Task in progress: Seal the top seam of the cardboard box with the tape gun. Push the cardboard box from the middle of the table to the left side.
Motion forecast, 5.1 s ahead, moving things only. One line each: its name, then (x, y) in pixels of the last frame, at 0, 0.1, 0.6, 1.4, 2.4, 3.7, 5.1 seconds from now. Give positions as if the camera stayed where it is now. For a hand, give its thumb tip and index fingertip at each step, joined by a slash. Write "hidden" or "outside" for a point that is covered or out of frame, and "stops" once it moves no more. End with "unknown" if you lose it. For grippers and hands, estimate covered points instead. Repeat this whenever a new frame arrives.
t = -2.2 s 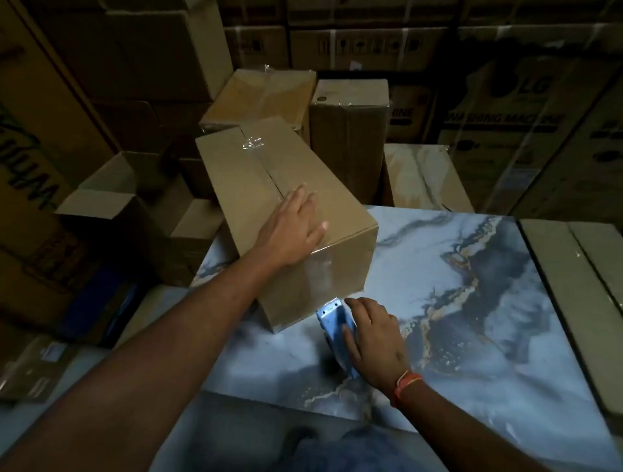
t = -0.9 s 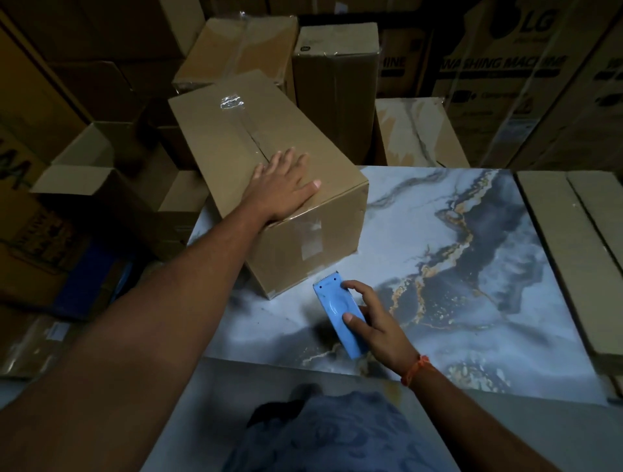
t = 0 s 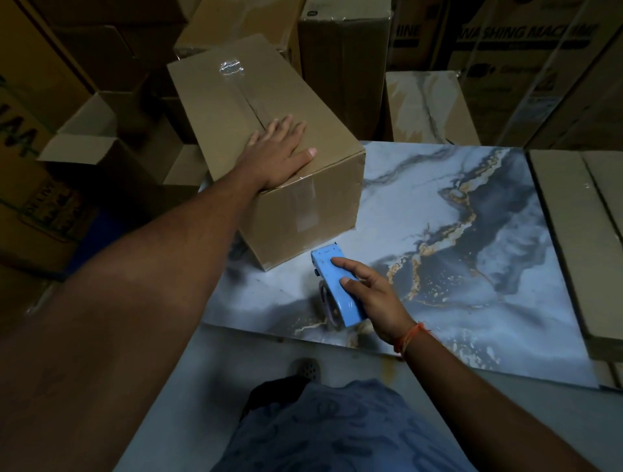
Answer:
blue tape gun with clear tape roll: (337, 285) (336, 285) (334, 292) (324, 280) (320, 278) (393, 273) (414, 266)
left hand: (312, 149)/(301, 121) (311, 149)/(301, 121) (312, 149)/(301, 120) (312, 149)/(302, 122) (313, 149)/(301, 121) (314, 148)/(303, 120) (296, 152)/(302, 123)
right hand: (342, 280)/(334, 262) (344, 280)/(334, 262) (342, 289)/(332, 270) (329, 270)/(319, 254) (325, 266)/(315, 250) (388, 285)/(388, 262) (262, 201)/(312, 182)

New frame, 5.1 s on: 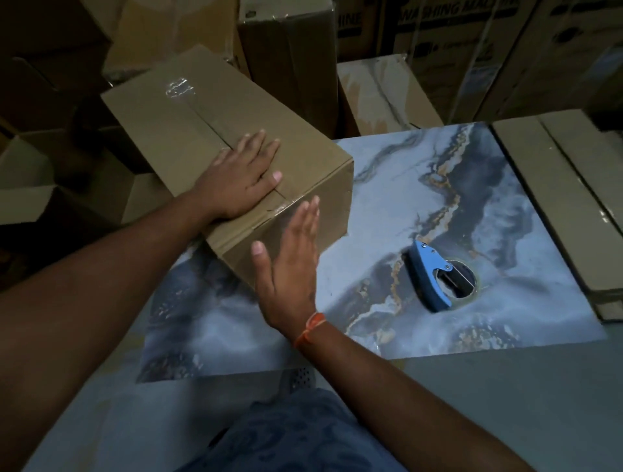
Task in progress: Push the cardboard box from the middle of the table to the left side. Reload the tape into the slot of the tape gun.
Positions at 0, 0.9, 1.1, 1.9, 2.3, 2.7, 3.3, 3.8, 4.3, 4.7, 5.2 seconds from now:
blue tape gun with clear tape roll: (441, 276) (435, 264) (452, 263) (531, 219) (499, 222) (475, 228) (492, 219) (495, 222) (477, 241) (481, 243) (506, 235)
left hand: (279, 173)/(276, 139) (352, 237)/(344, 206) (425, 272)/(426, 256) (453, 259)/(462, 242) (434, 270)/(450, 259) (430, 275)/(442, 269) (442, 273)/(458, 262) (445, 272)/(460, 262) (419, 285)/(436, 279) (430, 282)/(442, 280) (450, 279)/(449, 251)
right hand: (259, 239)/(307, 205) (414, 301)/(442, 279) (438, 305)/(450, 271) (493, 222)/(478, 223) (451, 221)/(445, 238) (446, 231)/(449, 248) (472, 231)/(472, 239) (471, 233)/(466, 241) (492, 221)/(490, 228) (497, 222)/(491, 231) (500, 218)/(495, 222)

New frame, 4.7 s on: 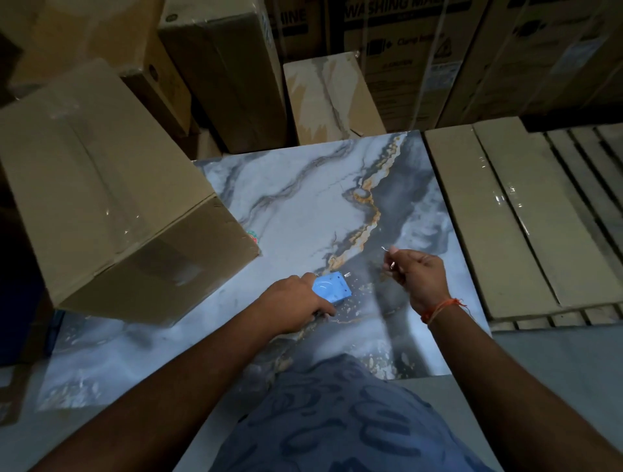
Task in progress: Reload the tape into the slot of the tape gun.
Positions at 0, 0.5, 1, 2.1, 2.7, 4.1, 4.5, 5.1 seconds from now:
blue tape gun with clear tape roll: (328, 290) (338, 287) (345, 304) (351, 302) stops
left hand: (318, 314)/(335, 310) (330, 314)/(338, 282) (354, 306)/(338, 282) (349, 287)/(344, 269) (340, 275)/(342, 277) (340, 278)/(340, 287) (343, 279)/(336, 290) (340, 277)/(331, 277)
right hand: (392, 250)/(386, 259) (393, 246)/(389, 250) (364, 288)/(358, 281) (366, 286)/(356, 275) (362, 280)/(363, 262) (362, 273)/(364, 294) (357, 280)/(363, 293) (355, 286)/(366, 287)

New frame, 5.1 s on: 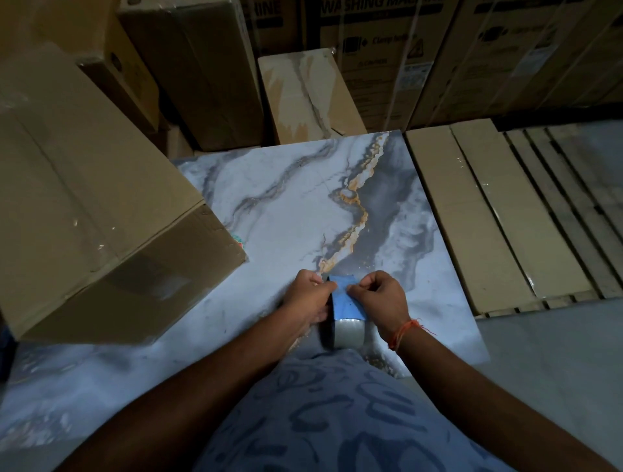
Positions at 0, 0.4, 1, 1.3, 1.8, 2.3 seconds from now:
blue tape gun with clear tape roll: (348, 310) (349, 310) (347, 311) (345, 303) (336, 271) (327, 279)
left hand: (334, 281)/(325, 281) (339, 285)/(337, 279) (340, 290)/(344, 289) (338, 290)/(343, 286) (333, 276)/(342, 268) (338, 295)/(349, 285)
right hand: (350, 290)/(362, 291) (355, 296)/(359, 291) (354, 291)/(352, 290) (355, 294)/(352, 289) (350, 290)/(347, 280) (370, 304)/(366, 293)

